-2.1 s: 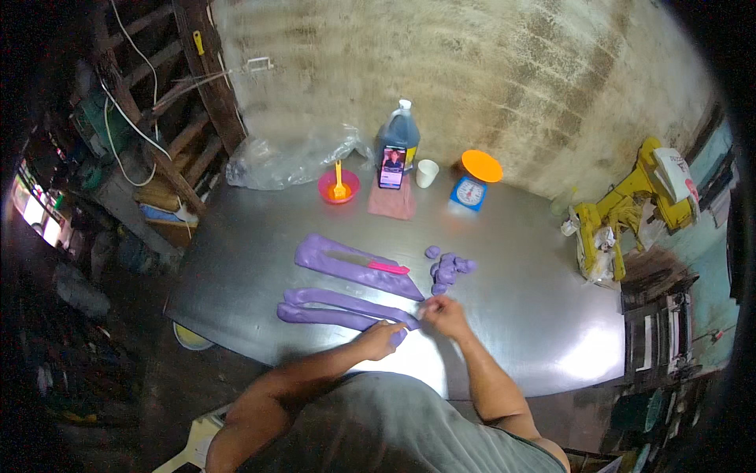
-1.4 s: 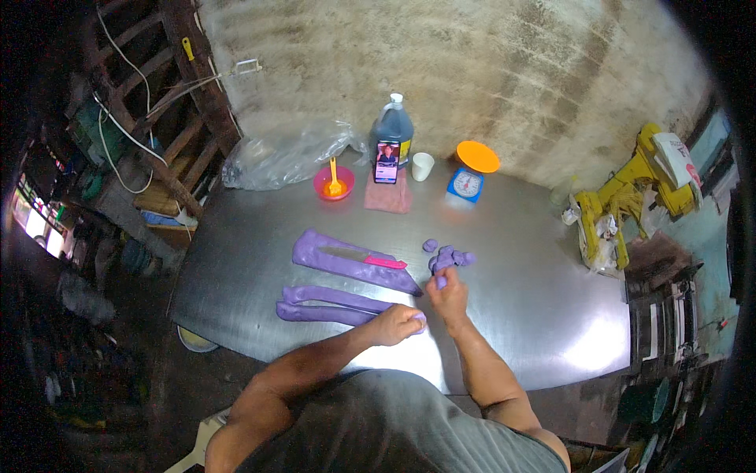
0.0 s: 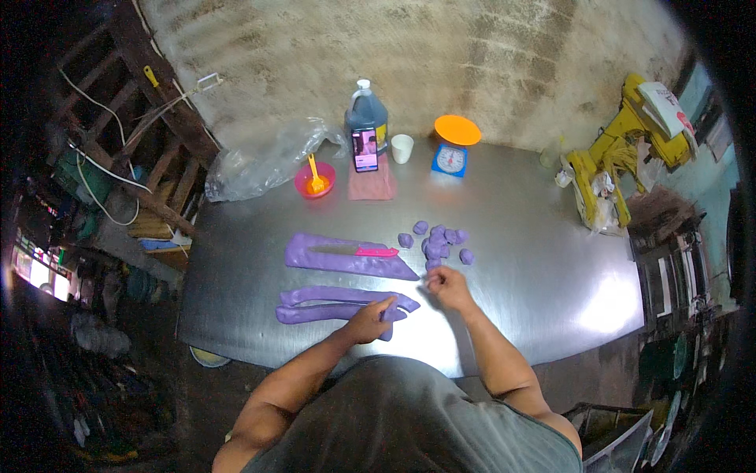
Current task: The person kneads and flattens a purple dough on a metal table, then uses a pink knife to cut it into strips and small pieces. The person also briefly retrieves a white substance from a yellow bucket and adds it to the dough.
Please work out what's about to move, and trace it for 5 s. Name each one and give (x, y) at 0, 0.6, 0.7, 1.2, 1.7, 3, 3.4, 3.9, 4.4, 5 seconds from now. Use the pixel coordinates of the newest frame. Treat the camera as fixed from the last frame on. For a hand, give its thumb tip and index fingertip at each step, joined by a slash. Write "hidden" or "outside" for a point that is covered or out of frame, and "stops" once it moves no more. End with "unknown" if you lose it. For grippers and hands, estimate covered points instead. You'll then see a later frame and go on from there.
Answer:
purple dough strip: (331, 312) (339, 310) (340, 310) (331, 312) (331, 311) (332, 312) (336, 312) (330, 314) (332, 330) (332, 332)
left hand: (390, 324)/(394, 296) (430, 315)/(428, 316) (432, 329)/(430, 332) (375, 341)/(374, 317) (386, 321)/(375, 281) (390, 320)/(391, 305) (365, 327)/(367, 317) (414, 335)/(409, 335) (403, 333)/(410, 319) (400, 329)/(395, 303)
right hand: (421, 285)/(427, 276) (426, 286)/(431, 281) (442, 271)/(449, 267) (397, 244)/(399, 240) (407, 222)/(418, 218) (403, 305)/(406, 289) (403, 326)/(409, 315) (414, 322)/(423, 326) (462, 237)/(473, 236) (401, 307)/(396, 312)

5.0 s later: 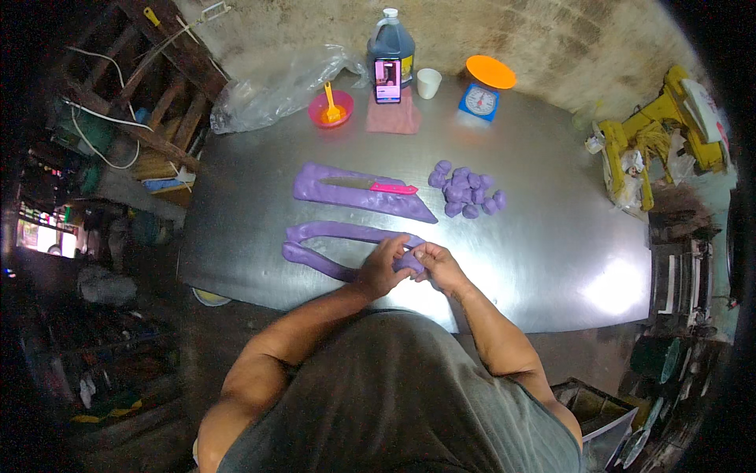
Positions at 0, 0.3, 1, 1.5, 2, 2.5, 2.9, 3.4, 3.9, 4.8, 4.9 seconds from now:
purple dough strip: (340, 272) (338, 266) (336, 261) (338, 264) (341, 263) (348, 262) (356, 264) (355, 266) (362, 264) (372, 264) (373, 266)
left hand: (413, 274)/(410, 246) (412, 269)/(414, 245) (435, 261)/(436, 251) (419, 274)/(418, 267) (427, 268)/(430, 240) (425, 270)/(429, 259) (432, 271)/(437, 242) (433, 274)/(425, 281) (428, 274)/(430, 232) (432, 269)/(427, 230) (435, 274)/(433, 232)
right hand: (416, 251)/(410, 256) (428, 247)/(421, 250) (432, 241)/(440, 239) (469, 199)/(484, 193) (417, 259)/(424, 257) (457, 212)/(471, 207) (418, 265)/(422, 270) (445, 233)/(455, 230) (424, 260)/(426, 258) (430, 246)/(439, 237) (420, 266)/(426, 264)

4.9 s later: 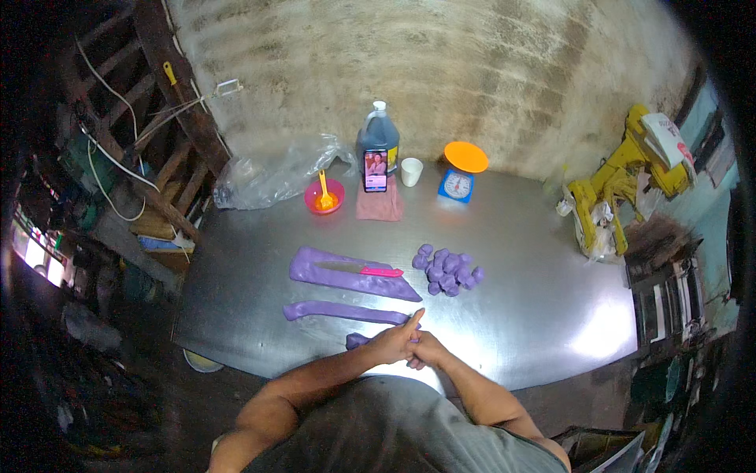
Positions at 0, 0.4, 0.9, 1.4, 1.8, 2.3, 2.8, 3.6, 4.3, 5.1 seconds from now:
purple dough strip: (361, 342) (412, 341) (391, 337) (390, 346) (393, 347) (399, 341) (425, 342) (268, 315) (268, 315) (372, 336)
left hand: (420, 346)/(416, 309) (419, 335)/(417, 339) (388, 343)/(398, 333) (407, 338)/(407, 333) (417, 337)/(415, 337) (401, 346)/(400, 318) (420, 341)/(412, 343) (267, 307)/(243, 298) (261, 295)/(241, 286) (379, 345)/(382, 331)
right hand: (406, 340)/(411, 338) (416, 313)/(421, 310) (431, 289)/(440, 278) (402, 325)/(406, 322) (442, 281)/(454, 274) (394, 339)/(397, 336) (422, 291)/(433, 283) (431, 334)/(447, 317) (432, 333)/(448, 316) (367, 337)/(370, 328)

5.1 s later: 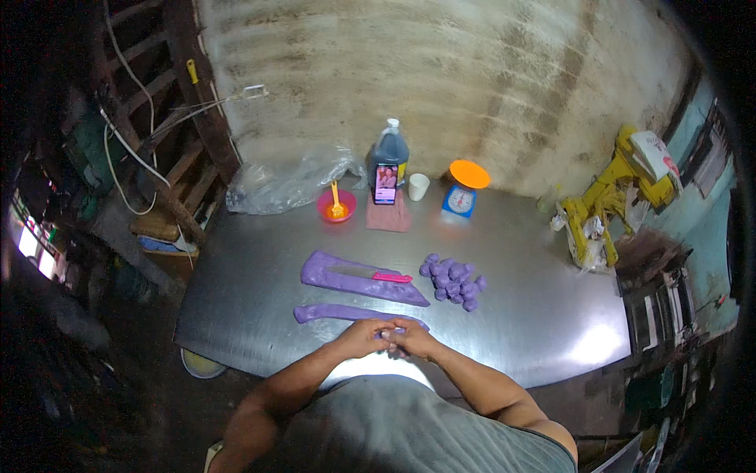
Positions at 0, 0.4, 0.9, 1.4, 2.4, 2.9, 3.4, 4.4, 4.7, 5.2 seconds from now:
purple dough strip: (387, 336) (427, 324) (396, 336) (432, 320) hidden hidden hidden hidden hidden hidden
purple dough strip: (358, 313) (358, 313) (358, 313) (358, 313) (358, 313) (358, 313) (358, 313) (338, 344) (350, 342) (338, 345)
left hand: (393, 346)/(395, 333) (424, 335)/(423, 338) (391, 347)/(398, 333) (426, 333)/(424, 327) unknown
right hand: (381, 338)/(381, 331) (421, 319)/(424, 318) (457, 274)/(470, 260) (424, 319)/(430, 316) (441, 321)/(441, 320) (424, 343)/(423, 329) (414, 333)/(422, 321) (420, 325)/(427, 320) (442, 311)/(448, 307) (405, 327)/(401, 341)

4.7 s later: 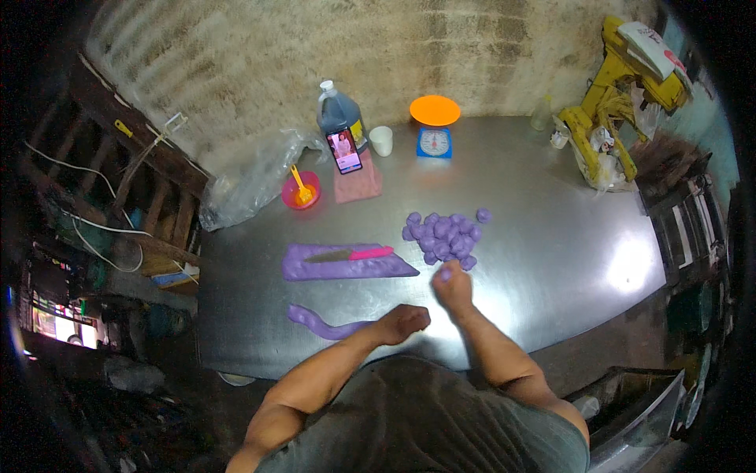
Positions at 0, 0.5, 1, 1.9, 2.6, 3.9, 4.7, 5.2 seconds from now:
purple dough strip: (340, 332) (336, 332) (333, 329) (338, 323) (346, 322) (338, 322) (344, 317) (337, 320)
left hand: (428, 320)/(421, 323) (405, 317)/(401, 291) (407, 306)/(409, 290) (406, 318)/(399, 286) (409, 326)/(405, 321) (385, 319)/(384, 306) (390, 310)/(388, 300) (393, 315)/(393, 296)
right hand: (435, 276)/(442, 270) (399, 301)/(401, 314) (392, 300)/(402, 292) (396, 304)/(402, 311) (412, 266)/(424, 254) (405, 253)/(400, 247) (479, 207)/(484, 216) (385, 304)/(383, 299)

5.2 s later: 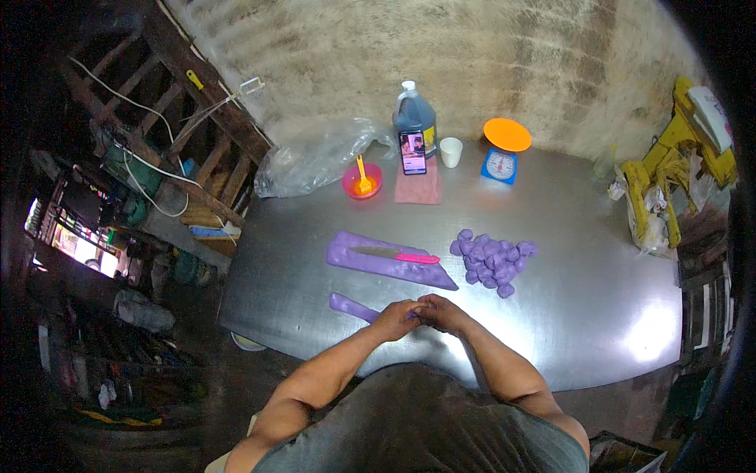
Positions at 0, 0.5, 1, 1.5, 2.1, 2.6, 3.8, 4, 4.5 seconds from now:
purple dough strip: (367, 315) (375, 315) (372, 315) (376, 312) (415, 316) (396, 317) (423, 312) (420, 290) (385, 325)
left hand: (423, 323)/(428, 305) (443, 329)/(436, 336) (422, 316)/(423, 285) (434, 314)/(436, 311) (435, 321)/(440, 302) (441, 314)/(440, 314) (430, 298)/(433, 297) (427, 294)/(421, 290) (409, 330)/(412, 313)
right hand: (418, 311)/(417, 305) (472, 291)/(477, 288) (448, 292)/(449, 299) (432, 300)/(436, 296) (473, 280)/(484, 280) (432, 303)/(441, 301) (475, 254)/(456, 265) (470, 264)/(457, 276) (436, 302)/(439, 304)

